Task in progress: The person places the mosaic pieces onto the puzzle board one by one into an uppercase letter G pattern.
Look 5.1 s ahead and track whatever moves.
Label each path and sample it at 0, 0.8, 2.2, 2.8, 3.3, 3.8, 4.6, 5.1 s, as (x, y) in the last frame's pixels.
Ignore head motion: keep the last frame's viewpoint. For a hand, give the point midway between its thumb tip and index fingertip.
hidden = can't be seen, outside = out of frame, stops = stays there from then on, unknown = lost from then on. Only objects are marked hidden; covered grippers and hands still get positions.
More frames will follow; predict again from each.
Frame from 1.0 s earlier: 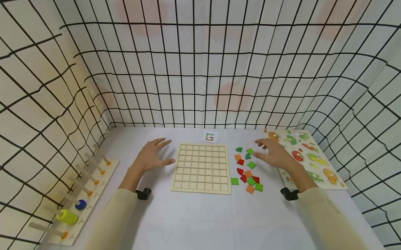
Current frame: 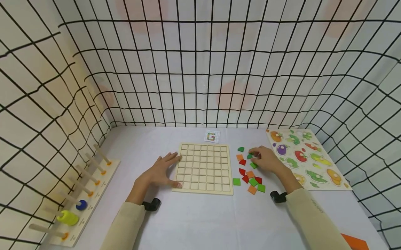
dark green quarter-circle tile: (249, 157) (242, 153) (194, 152) (190, 153) stops
right hand: (252, 156) (245, 155) (197, 153) (193, 152) (193, 152) (198, 150) (240, 149) (254, 150)

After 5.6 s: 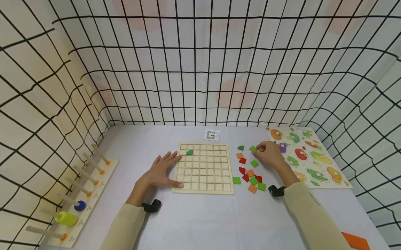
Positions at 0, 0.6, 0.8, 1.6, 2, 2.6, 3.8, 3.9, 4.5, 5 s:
light green square tile: (253, 149) (250, 148) (244, 146) (216, 148) (206, 150) (198, 152) stops
right hand: (257, 150) (253, 149) (247, 148) (220, 148) (209, 151) (201, 152) (206, 151) (208, 151) (230, 151) (241, 155)

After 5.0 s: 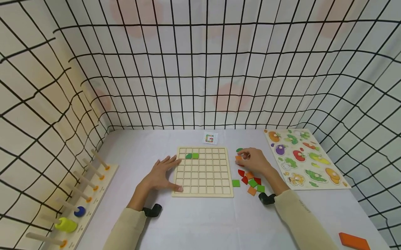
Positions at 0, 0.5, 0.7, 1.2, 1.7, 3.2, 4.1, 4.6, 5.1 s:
orange square tile: (238, 158) (238, 158) (238, 158) (237, 156) (228, 153) (202, 156) stops
right hand: (239, 157) (242, 157) (242, 158) (240, 156) (231, 154) (205, 156) (206, 155) (222, 152) (239, 150)

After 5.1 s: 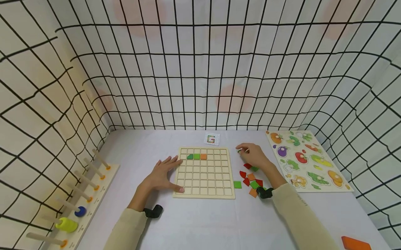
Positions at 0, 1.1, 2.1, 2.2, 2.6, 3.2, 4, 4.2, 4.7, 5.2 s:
dark green quarter-circle tile: hidden (240, 154) (229, 153) (225, 154) (216, 155) (210, 156) stops
right hand: (241, 150) (242, 154) (231, 154) (227, 155) (218, 155) (212, 156) (211, 157) (212, 157) (227, 157) (250, 163)

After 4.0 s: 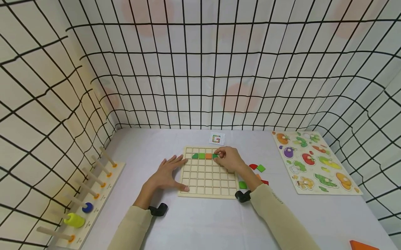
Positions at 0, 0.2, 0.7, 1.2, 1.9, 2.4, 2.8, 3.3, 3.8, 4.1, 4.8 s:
light green square tile: (261, 168) (261, 168) hidden hidden (262, 169) (261, 168) (257, 164) (241, 160) (220, 159) (211, 160) (197, 160)
right hand: (217, 156) (217, 156) (233, 157) (255, 163) (263, 169) (264, 169) (260, 166) (244, 161) (223, 160) (212, 161) (199, 161)

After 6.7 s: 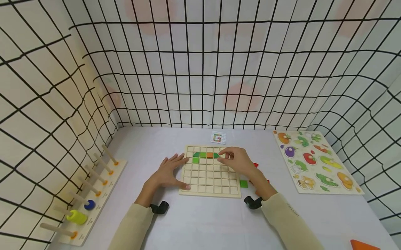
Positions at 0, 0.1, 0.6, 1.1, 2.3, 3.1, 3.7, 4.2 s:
orange square tile: (257, 176) (257, 176) (257, 176) (257, 176) (259, 170) (236, 162) (216, 161) (205, 164)
right hand: (221, 157) (226, 159) (249, 167) (259, 173) (262, 172) (239, 163) (220, 162) (208, 165)

